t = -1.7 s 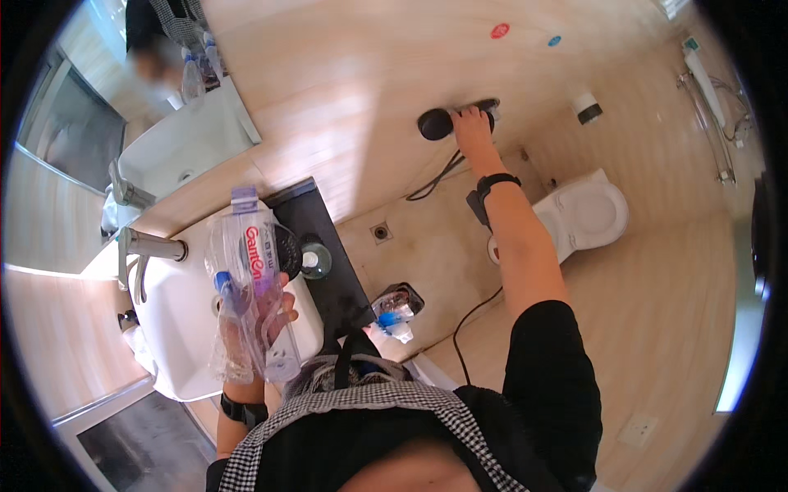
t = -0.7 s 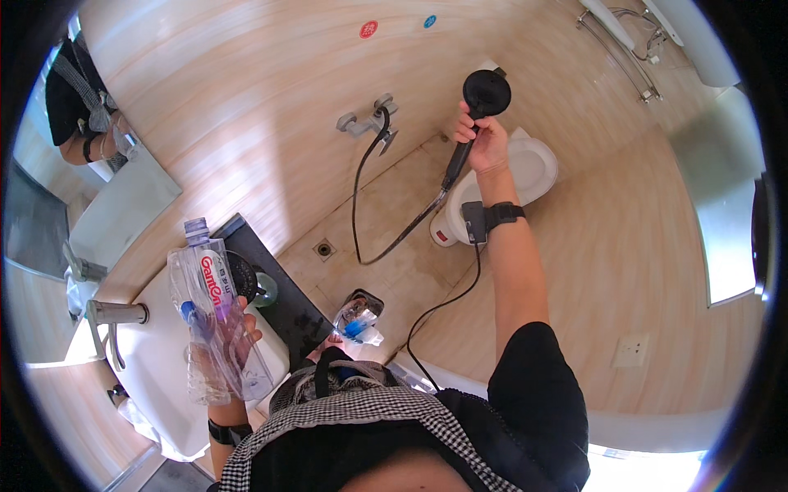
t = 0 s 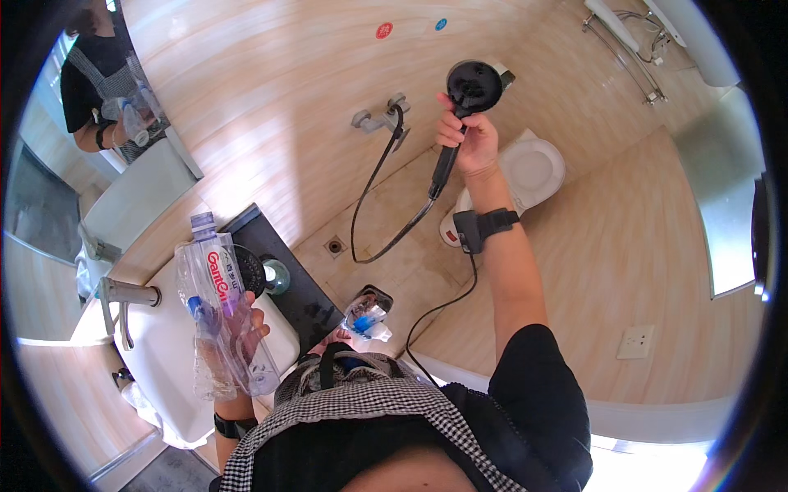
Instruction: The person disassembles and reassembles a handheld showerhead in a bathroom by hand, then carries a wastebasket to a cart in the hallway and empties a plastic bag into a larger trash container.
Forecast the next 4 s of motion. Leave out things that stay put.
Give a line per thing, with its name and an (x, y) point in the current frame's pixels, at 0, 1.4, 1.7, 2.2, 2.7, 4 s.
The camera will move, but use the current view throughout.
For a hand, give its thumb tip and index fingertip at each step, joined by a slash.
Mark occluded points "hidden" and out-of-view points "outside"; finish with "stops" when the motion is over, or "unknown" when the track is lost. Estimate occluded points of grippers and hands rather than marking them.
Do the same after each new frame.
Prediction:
black handheld showerhead body: (470, 96) (316, 192) (345, 175) (356, 162) (363, 161) (363, 171)
round black showerhead faceplate: (250, 272) (284, 248) (294, 227) (295, 203) (298, 195) (300, 202)
bunch of clear plastic bottles: (222, 307) (232, 307) (213, 303) (221, 343) (216, 332) (189, 328)
left hand: (202, 320)/(234, 290) (203, 299)/(262, 267) (186, 296)/(224, 267) (216, 337)/(223, 335) (199, 338)/(203, 340) (263, 179)/(317, 183)
right hand: (471, 120)/(439, 99) (293, 239)/(297, 229) (319, 213)/(323, 203) (327, 191)/(329, 190) (331, 188)/(336, 187) (345, 187)/(349, 212)

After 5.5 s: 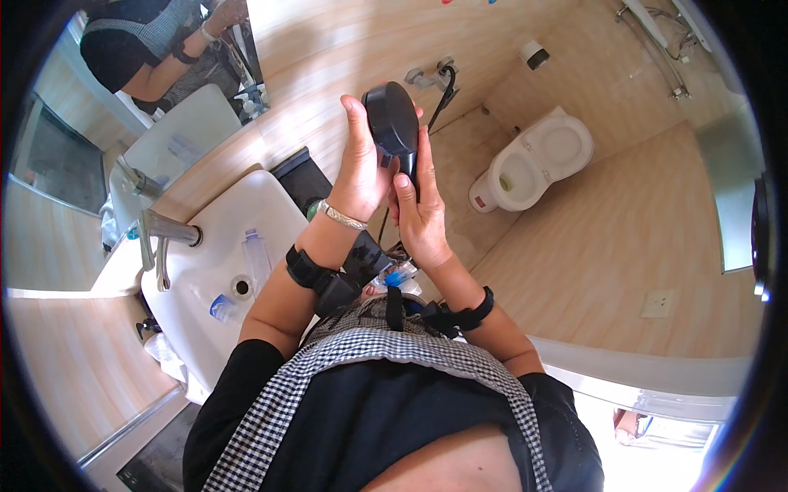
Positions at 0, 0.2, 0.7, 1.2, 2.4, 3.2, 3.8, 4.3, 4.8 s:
black handheld showerhead body: (398, 121) (397, 121) (403, 124) (417, 121) (421, 169) (428, 126) (469, 93) (479, 88) (491, 81)
round black showerhead faceplate: (374, 123) (375, 124) (387, 123) (402, 124) (402, 128) (444, 127) (518, 124) (563, 150) (552, 145)
left hand: (335, 100)/(403, 96) (334, 100)/(399, 87) (427, 140)/(391, 79) (371, 93)/(399, 83) (409, 128)/(423, 113) (423, 125)/(432, 110) (441, 126)/(456, 161) unknown
right hand: (399, 176)/(427, 134) (402, 173)/(430, 134) (408, 176)/(412, 147) (422, 170)/(431, 137) (445, 168)/(405, 179) (420, 158)/(467, 98) (487, 141)/(539, 101) (574, 195)/(562, 104) (549, 192)/(557, 99)

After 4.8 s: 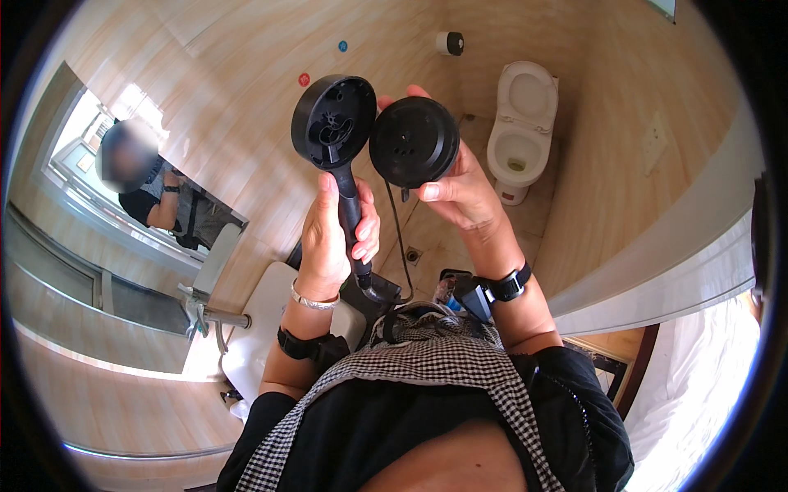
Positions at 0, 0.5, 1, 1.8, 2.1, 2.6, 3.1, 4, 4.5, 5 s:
black handheld showerhead body: (335, 128) (334, 133) (335, 132) (331, 135) (336, 137) (346, 137) (350, 139) (331, 139) stops
round black showerhead faceplate: (414, 143) (416, 135) (418, 133) (406, 136) (402, 141) (375, 139) (373, 137) (421, 132) (415, 138) (407, 139)
left hand: (315, 176)/(366, 201) (318, 173)/(362, 205) (324, 171)/(368, 200) (324, 177)/(365, 202) (329, 179)/(368, 201) (338, 183)/(371, 205) (339, 183)/(375, 206) (309, 184)/(364, 215) stops
right hand: (420, 193)/(409, 92) (411, 182)/(418, 88) (412, 172)/(427, 92) (424, 166)/(407, 98) (418, 169)/(402, 105) (365, 192)/(386, 91) (368, 188)/(384, 91) (454, 170)/(410, 86) (450, 175)/(404, 93) (426, 178)/(392, 97)

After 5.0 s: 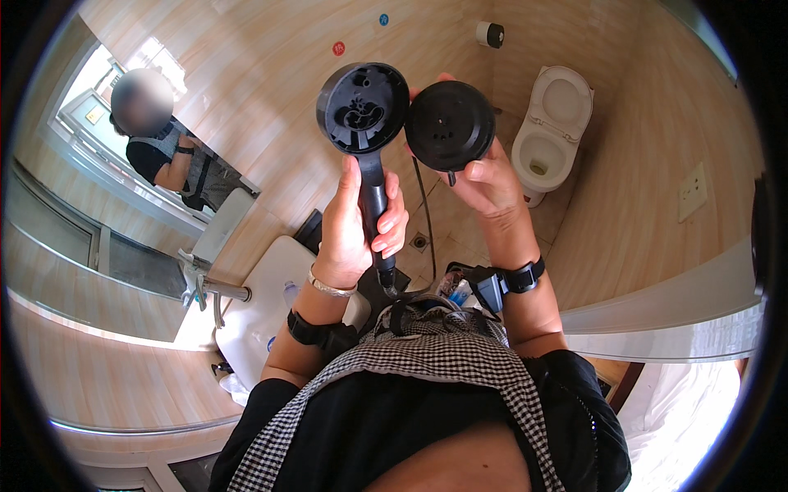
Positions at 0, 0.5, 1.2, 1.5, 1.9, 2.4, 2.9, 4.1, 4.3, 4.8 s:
black handheld showerhead body: (363, 117) (367, 123) (373, 102) (381, 103) (373, 117) (361, 119) (367, 123) (375, 122) stops
round black showerhead faceplate: (449, 125) (453, 132) (430, 188) (461, 165) (478, 131) (456, 117) (418, 115) (400, 120) (398, 124) (395, 125)
left hand: (338, 156)/(389, 195) (342, 163)/(388, 200) (355, 175)/(395, 193) (359, 161)/(397, 194) (346, 157)/(386, 194) (344, 158)/(386, 195) (344, 161)/(388, 198) (360, 172)/(395, 195) stops
right hand: (467, 168)/(436, 81) (479, 175)/(439, 87) (457, 237)/(397, 115) (521, 176)/(413, 118) (540, 128)/(443, 94) (486, 130)/(435, 91) (407, 153)/(436, 77) (383, 175)/(426, 82) (381, 181)/(420, 83) (371, 180)/(416, 83)

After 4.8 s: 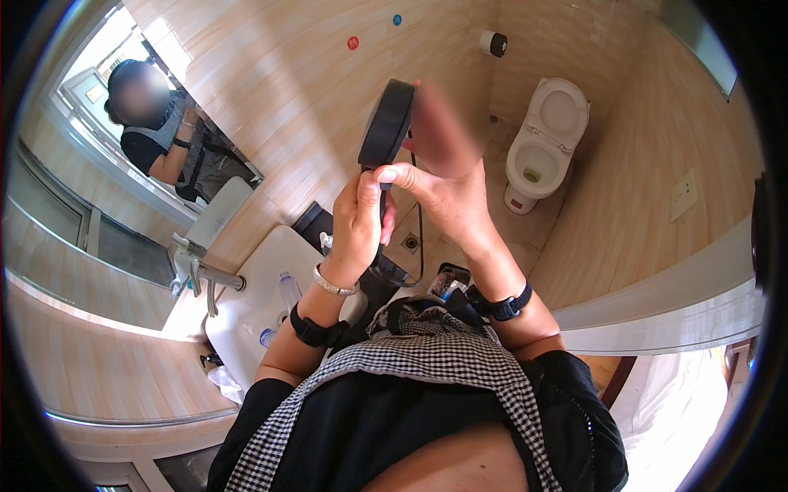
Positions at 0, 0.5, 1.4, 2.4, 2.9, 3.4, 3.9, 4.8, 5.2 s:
black handheld showerhead body: (383, 127) (378, 126) (387, 175) (358, 142) (362, 142) (365, 139) (338, 120) (326, 119) (337, 122)
round black showerhead faceplate: (401, 125) (398, 126) (394, 133) (384, 141) (382, 148) (385, 143) (426, 129) (421, 192) (430, 188)
left hand: (366, 173)/(390, 191) (366, 170)/(398, 186) (393, 179)/(412, 194) (400, 176)/(395, 200) (390, 191)/(395, 193) (394, 192)/(401, 200) (385, 166)/(374, 170) (330, 152)/(356, 147) (331, 157)/(367, 161)
right hand: (376, 178)/(424, 85) (377, 172)/(418, 91) (393, 132)/(400, 90) (388, 148)/(406, 106) (357, 188)/(406, 101) (370, 188)/(399, 87) (432, 122)/(413, 120) (442, 174)/(393, 185) (457, 169)/(411, 173)

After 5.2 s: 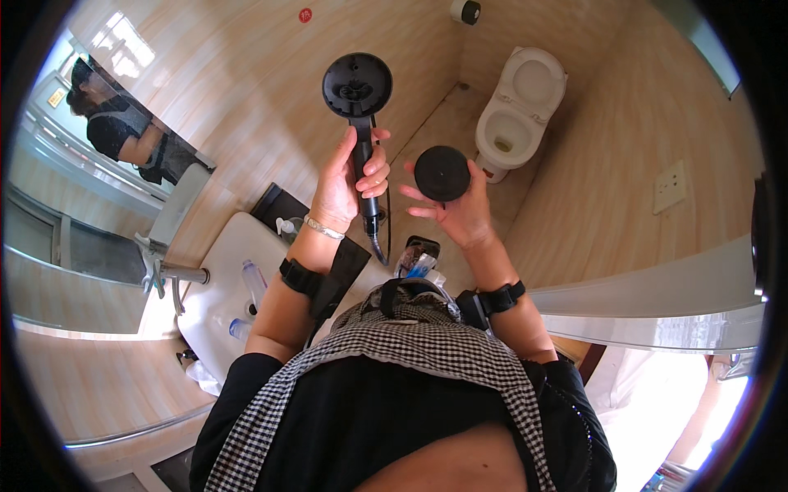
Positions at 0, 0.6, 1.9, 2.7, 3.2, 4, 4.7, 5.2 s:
black handheld showerhead body: (358, 93) (368, 104) (344, 116) (242, 183) (218, 226) (211, 255) (240, 258) (250, 244)
round black showerhead faceplate: (441, 173) (440, 181) (413, 187) (455, 204) (449, 215) (445, 226) (442, 228) (443, 241)
left hand: (347, 129)/(384, 138) (362, 137)/(395, 153) (371, 136)/(375, 140) (277, 182)/(278, 189) (244, 204)/(248, 207) (227, 229)/(234, 230) (248, 242)/(246, 245) (247, 247)/(247, 244)
right hand: (471, 158)/(423, 155) (471, 165)/(425, 166) (391, 207)/(392, 199) (447, 204)/(442, 203) (442, 214)/(438, 211) (439, 224)/(433, 223) (437, 225)/(432, 227) (441, 235)/(437, 240)

